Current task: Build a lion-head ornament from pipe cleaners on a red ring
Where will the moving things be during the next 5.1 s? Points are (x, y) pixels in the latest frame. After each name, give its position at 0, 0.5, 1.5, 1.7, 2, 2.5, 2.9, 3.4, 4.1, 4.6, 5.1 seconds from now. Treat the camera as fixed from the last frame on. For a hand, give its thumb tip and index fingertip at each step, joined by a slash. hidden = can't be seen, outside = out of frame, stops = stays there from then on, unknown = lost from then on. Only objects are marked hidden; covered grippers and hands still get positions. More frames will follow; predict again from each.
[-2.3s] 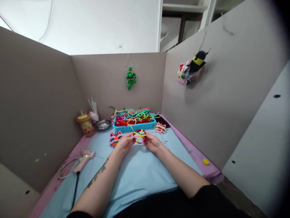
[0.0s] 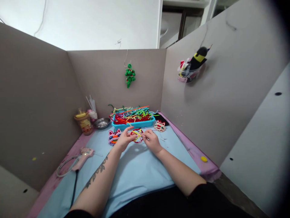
red and yellow pipe-cleaner ring frame: (137, 136) (136, 136) (132, 130) (132, 130) (133, 131) (134, 132) (134, 134) (135, 132) stops
pink pipe cleaner: (143, 136) (142, 136) (139, 135) (138, 135) (138, 136) (139, 150) (144, 147) (146, 147) (148, 148) stops
right hand: (143, 136)/(140, 136) (142, 137)/(140, 137) (141, 137)/(141, 140) (140, 138)/(140, 139) (138, 137)/(139, 138) (136, 139)/(139, 139) (139, 136)/(140, 137) (140, 138)/(142, 140) (141, 137)/(143, 139) stops

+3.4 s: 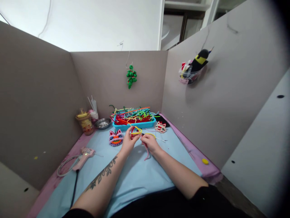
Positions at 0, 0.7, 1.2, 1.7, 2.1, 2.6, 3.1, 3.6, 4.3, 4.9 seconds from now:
pink pipe cleaner: (147, 148) (149, 149) (149, 149) (149, 150) (148, 149) (147, 149) (147, 150) hidden hidden (138, 135)
right hand: (141, 139)/(143, 141) (142, 138)/(144, 140) (142, 137)/(143, 138) (141, 137)/(142, 138) (141, 136)/(143, 134) (140, 137)/(140, 135) (140, 138)/(141, 138) stops

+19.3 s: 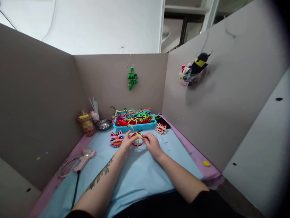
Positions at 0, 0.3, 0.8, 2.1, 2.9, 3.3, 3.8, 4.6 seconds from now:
left hand: (138, 136)/(132, 130) (136, 134)/(132, 130) (140, 138)/(137, 130) (143, 142)/(139, 131) (138, 137)/(133, 130) (139, 138)/(133, 130) (140, 139)/(135, 131) (139, 141)/(137, 133)
right hand: (144, 138)/(142, 139) (146, 136)/(144, 137) (146, 138)/(143, 139) (145, 138)/(142, 139) (147, 136)/(145, 134) (149, 134)/(147, 133) (147, 137)/(146, 138) (145, 135)/(146, 138)

